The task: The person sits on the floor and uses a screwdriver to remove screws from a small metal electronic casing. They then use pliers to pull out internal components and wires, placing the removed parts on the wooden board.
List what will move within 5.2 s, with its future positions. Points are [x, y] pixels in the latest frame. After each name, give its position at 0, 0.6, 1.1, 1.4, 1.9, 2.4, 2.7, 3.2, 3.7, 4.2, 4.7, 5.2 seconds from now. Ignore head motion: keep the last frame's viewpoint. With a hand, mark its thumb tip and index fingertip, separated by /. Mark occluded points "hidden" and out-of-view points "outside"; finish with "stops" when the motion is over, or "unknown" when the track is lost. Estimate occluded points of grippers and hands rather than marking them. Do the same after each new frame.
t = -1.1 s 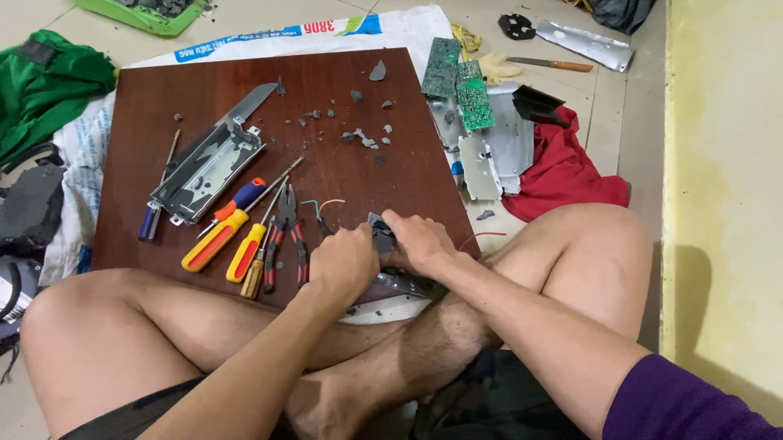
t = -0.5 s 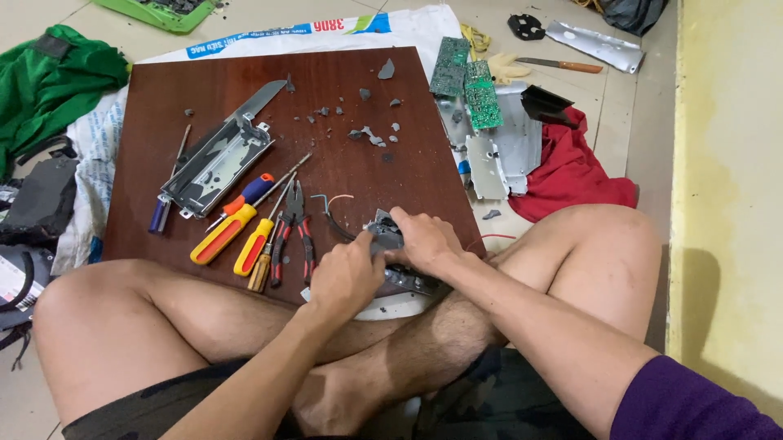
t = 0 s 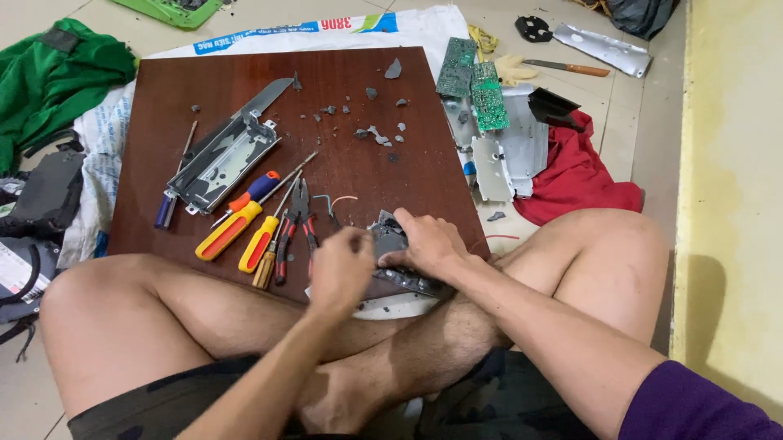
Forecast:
small metal electronic casing with wires: [401, 253] [395, 254] [391, 253] [388, 257] [387, 258] [391, 260] [389, 245] [394, 261] [391, 257] [386, 248] [377, 242] [390, 253]
amber-handled screwdriver: [267, 263] [268, 239] [272, 232] [309, 223] hidden hidden hidden hidden hidden hidden hidden hidden
left hand: [372, 243]/[372, 240] [283, 254]/[267, 247] [260, 252]/[255, 249] [313, 232]/[309, 229] [347, 230]/[343, 230] [359, 220]/[352, 221] [401, 242]/[396, 250] [376, 226]/[372, 235] [364, 220]/[355, 230] [400, 249]/[396, 246] [378, 262]/[382, 264] [353, 238]/[344, 238]
right hand: [387, 260]/[404, 233] [377, 254]/[397, 214] [373, 286]/[376, 217] [363, 274]/[380, 219] [363, 277]/[379, 227] [363, 276]/[382, 228] [374, 259]/[379, 227] [380, 265]/[384, 232] [364, 270]/[384, 224] [377, 250]/[376, 227] [372, 253]/[377, 222] [363, 274]/[380, 223]

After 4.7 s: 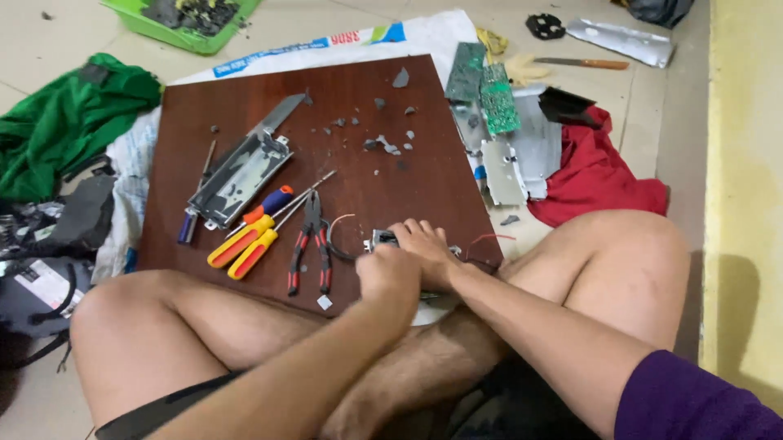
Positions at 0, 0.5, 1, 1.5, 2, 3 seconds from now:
small metal electronic casing with wires: [391, 252] [403, 262] [400, 262] [398, 264] [396, 262] [401, 271]
amber-handled screwdriver: hidden hidden [369, 255] [372, 267] [379, 283] hidden
left hand: [393, 271]/[397, 274] [366, 249]/[359, 249] [373, 272]/[367, 269] [378, 280]/[373, 277] [386, 294]/[376, 279] [361, 242]/[348, 249]
right hand: [386, 263]/[392, 233] [377, 283]/[393, 234] [384, 280]/[393, 233] [385, 282]/[390, 236] [390, 285]/[383, 235] [378, 294]/[386, 242]

